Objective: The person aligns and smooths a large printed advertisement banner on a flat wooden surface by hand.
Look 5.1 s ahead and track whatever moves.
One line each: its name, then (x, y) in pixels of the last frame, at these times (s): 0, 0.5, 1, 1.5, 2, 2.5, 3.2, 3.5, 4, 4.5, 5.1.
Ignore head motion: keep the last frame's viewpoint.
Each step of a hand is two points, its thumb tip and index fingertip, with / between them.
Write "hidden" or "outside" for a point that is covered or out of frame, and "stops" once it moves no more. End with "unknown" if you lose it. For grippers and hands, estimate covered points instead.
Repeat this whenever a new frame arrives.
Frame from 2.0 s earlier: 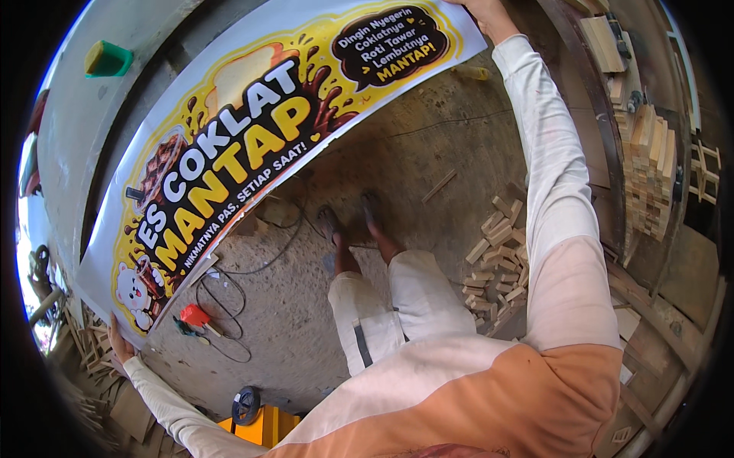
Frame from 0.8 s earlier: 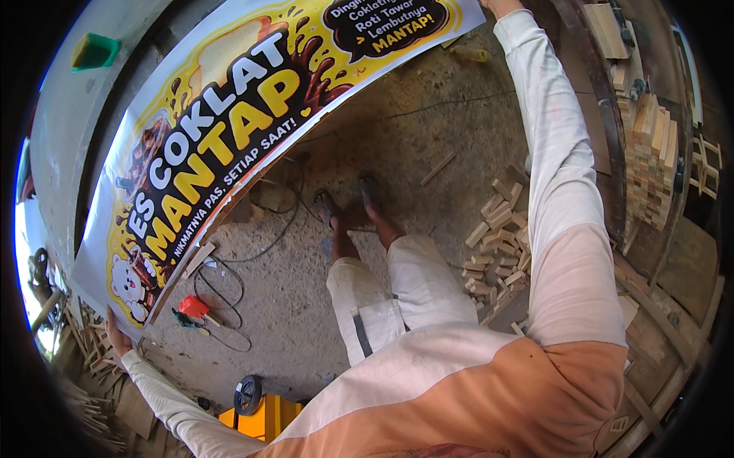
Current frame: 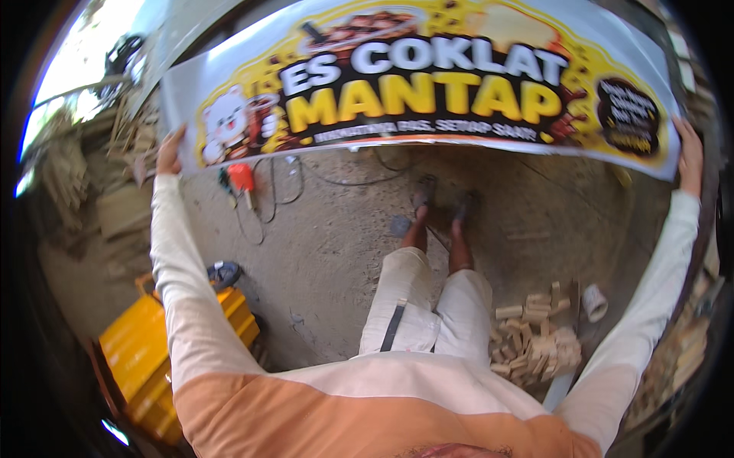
printed Es Coklat Mantap banner: (419, 71) (398, 72) (398, 68) (402, 65) (407, 70) (419, 64) (420, 61) (417, 63) (378, 66) (399, 61) (419, 58)
left hand: (181, 129)/(185, 125) (189, 125)/(194, 124) (194, 126)/(197, 122) (200, 123)/(202, 122) (195, 128)/(198, 125) (193, 131)/(194, 126) (191, 134)/(191, 125) (192, 139)/(194, 126) (200, 145)/(200, 136) (213, 143)/(210, 131) (205, 128)/(209, 123)
right hand: (674, 115)/(672, 111) (676, 118)/(673, 114) (680, 120)/(675, 114) (678, 122)/(674, 116) (674, 119)/(672, 118) (673, 116)/(671, 116) (668, 124)/(672, 112) (670, 130)/(672, 117) (675, 129)/(671, 115) (680, 137)/(678, 119) (680, 126)/(679, 115)

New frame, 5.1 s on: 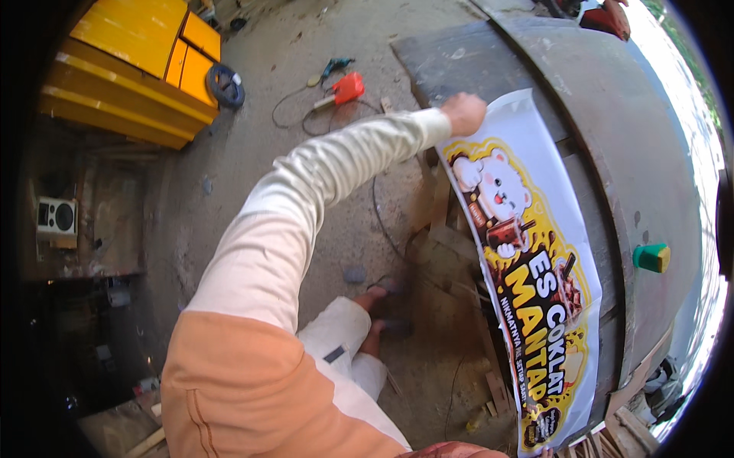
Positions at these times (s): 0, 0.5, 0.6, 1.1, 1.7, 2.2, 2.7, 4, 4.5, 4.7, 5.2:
printed Es Coklat Mantap banner: (544, 307) (536, 312) (534, 318) (536, 315) (542, 326) (542, 332) (532, 314) (502, 300) (504, 304) (517, 308) (538, 339)
left hand: (472, 116)/(473, 116) (428, 113)/(445, 99) (430, 112)/(447, 94) (549, 316)/(576, 306) (542, 344)/(563, 332) (538, 346)/(560, 334) (489, 189)/(485, 155) (440, 145)/(440, 141) (443, 146)/(441, 139) (466, 129)/(463, 118) (552, 130)/(545, 107)
right hand: (544, 448)/(549, 445) (542, 444)/(548, 442) (540, 444)/(543, 443) (537, 442)/(538, 440) (535, 436)/(532, 436) (526, 441)/(525, 441) (534, 431)/(535, 429) (523, 413)/(528, 419) (523, 414)/(524, 416) (521, 413)/(523, 415) (521, 408)/(527, 410)

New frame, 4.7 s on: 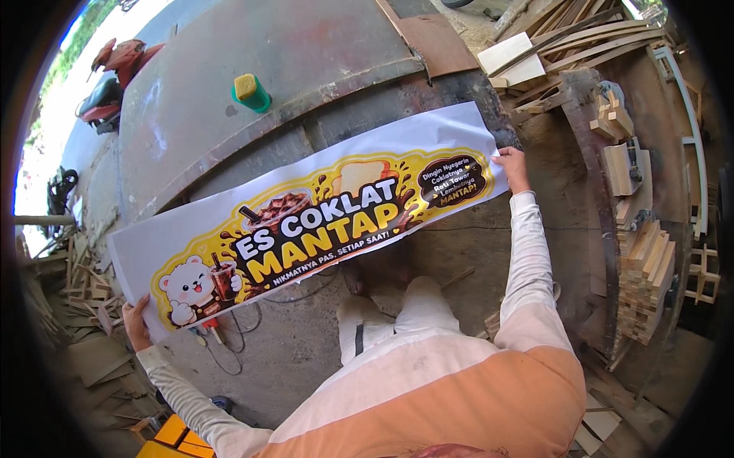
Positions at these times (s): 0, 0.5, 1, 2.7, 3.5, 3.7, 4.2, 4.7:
printed Es Coklat Mantap banner: (314, 222) (327, 223) (353, 226) (323, 219) (314, 225) (320, 223) (317, 226) (330, 222)
left hand: (146, 296)/(142, 294) (84, 317)/(78, 312) unknown
right hand: (492, 158)/(496, 154) (484, 160)/(489, 150) (480, 159)/(486, 149) (489, 184)/(493, 180) (512, 181)/(519, 173) (512, 182)/(527, 163) (487, 178)/(494, 146) (494, 145)/(495, 127)

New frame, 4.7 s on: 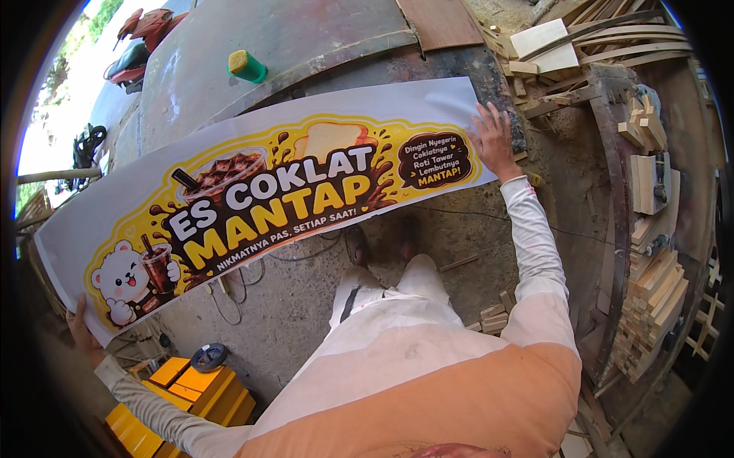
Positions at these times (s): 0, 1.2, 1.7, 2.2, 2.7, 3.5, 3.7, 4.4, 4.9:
printed Es Coklat Mantap banner: (270, 192) (270, 193) (270, 198) (280, 194) (291, 182) (296, 178) (295, 181) (298, 183) (281, 192)
left hand: (82, 298)/(82, 288) (79, 298)/(79, 289) (83, 294)/(84, 286) (98, 279)/(99, 273) (122, 256)/(123, 250) (143, 248)/(144, 243) (145, 248)/(147, 244) (150, 248)/(153, 243) (153, 244)/(156, 242)
right hand: (468, 134)/(474, 116) (447, 120)/(460, 83) (473, 205)/(496, 167) (468, 221)/(492, 199) (450, 242)/(473, 221) (442, 270)/(462, 254) (440, 274)/(458, 258) (431, 283)/(447, 267) (432, 270)/(445, 256)

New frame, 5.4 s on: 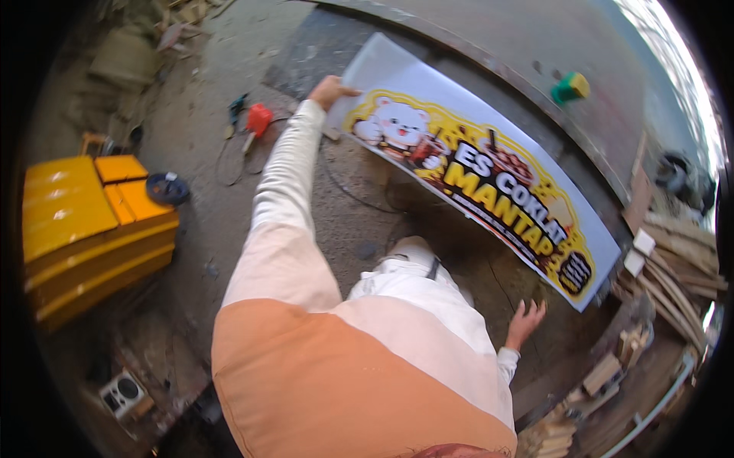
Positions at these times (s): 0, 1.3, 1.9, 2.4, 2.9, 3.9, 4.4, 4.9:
printed Es Coklat Mantap banner: (509, 189) (495, 185) (493, 186) (491, 186) (491, 188) (490, 187) (503, 192) (504, 192)
left hand: (356, 94)/(354, 91) (338, 82)/(336, 80) (339, 86)/(337, 82) (341, 90)/(338, 88) (344, 94)/(340, 90) (344, 97)/(335, 87) (404, 106)/(407, 78) (511, 209)/(523, 189)
right hand: (524, 303)/(534, 300) (528, 287)/(539, 292) (535, 303)/(530, 301) (550, 317)/(547, 315) (552, 319)/(549, 316) (552, 320)/(549, 317) (559, 325)/(555, 322) (584, 305)/(580, 306)

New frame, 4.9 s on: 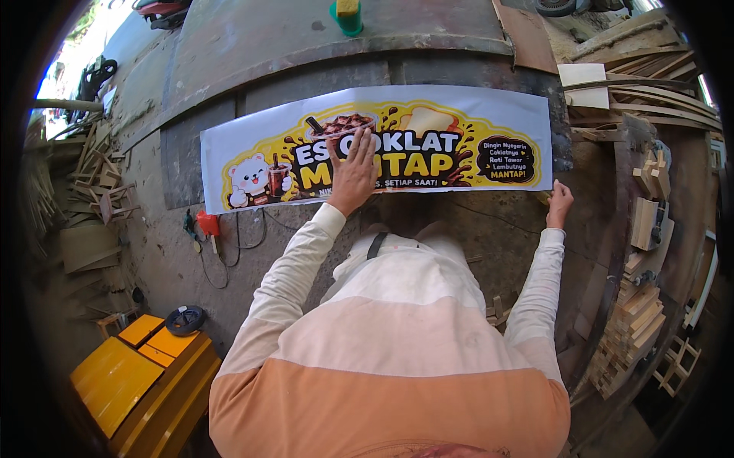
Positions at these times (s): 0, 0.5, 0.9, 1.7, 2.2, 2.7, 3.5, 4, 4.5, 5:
left hand: (374, 162)/(372, 137) (387, 173)/(381, 149) (385, 173)/(383, 149) (394, 160)/(381, 136) (389, 112)/(373, 91) (412, 205)/(380, 165) (418, 233)/(388, 200) (412, 237)/(392, 213) (393, 205)/(387, 191) (386, 117)/(374, 99)
right hand: (556, 180)/(554, 183) (552, 174)/(550, 176) (545, 168)/(549, 174) (548, 168)/(548, 173) stops

